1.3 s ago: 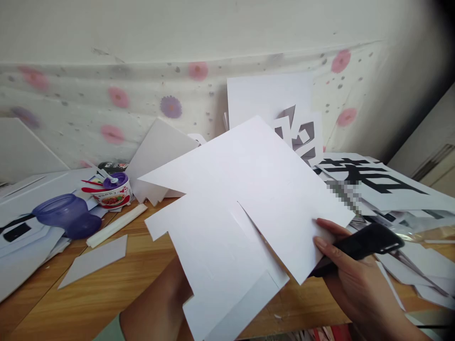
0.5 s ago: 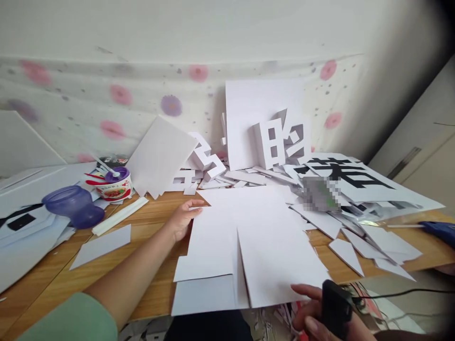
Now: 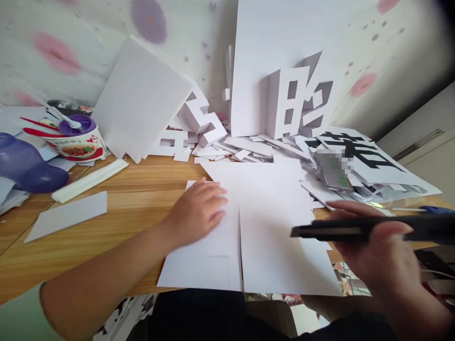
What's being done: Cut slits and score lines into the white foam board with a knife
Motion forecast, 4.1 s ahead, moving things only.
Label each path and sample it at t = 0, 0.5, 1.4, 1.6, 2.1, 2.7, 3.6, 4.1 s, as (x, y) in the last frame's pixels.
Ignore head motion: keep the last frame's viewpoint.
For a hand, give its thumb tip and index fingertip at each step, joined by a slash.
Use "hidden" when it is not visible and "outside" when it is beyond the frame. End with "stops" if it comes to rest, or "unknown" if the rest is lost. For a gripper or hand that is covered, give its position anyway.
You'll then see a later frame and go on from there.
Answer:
large notched white foam board: (252, 225) (245, 219) (246, 214) (247, 215) (247, 216) (247, 217) (247, 218) (250, 216)
black utility knife: (373, 229) (273, 191) (271, 206) (271, 207) (271, 210) (273, 211) (294, 192) (344, 256)
left hand: (217, 206)/(221, 203) (235, 247)/(233, 220) (234, 249)/(234, 219) (235, 250)/(234, 220) (232, 249)/(233, 220) (232, 250)/(233, 220) (233, 241)/(234, 220) (202, 181)/(202, 172)
right hand: (378, 213)/(318, 195) (246, 195)/(247, 187) (245, 203)/(239, 198) (245, 202)/(240, 198) (248, 205)/(239, 199) (251, 207)/(241, 201) (270, 195)/(266, 184) (317, 225)/(314, 206)

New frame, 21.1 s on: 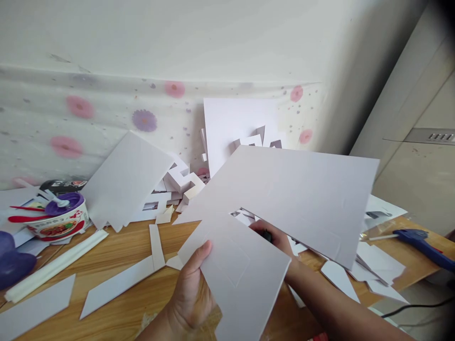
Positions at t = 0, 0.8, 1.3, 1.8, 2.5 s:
large notched white foam board: (263, 216) (265, 215) (294, 220) (241, 197) (236, 196)
black utility knife: (266, 236) (339, 253) (369, 243) (339, 242) (324, 260)
left hand: (215, 242)/(226, 232) (220, 297)/(238, 237) (205, 243)/(241, 256) (218, 232)/(214, 224) (216, 237)/(212, 224)
right hand: (251, 242)/(253, 238) (334, 223)/(343, 224) (362, 220)/(368, 221) (321, 209)/(320, 212) (301, 231)/(307, 230)

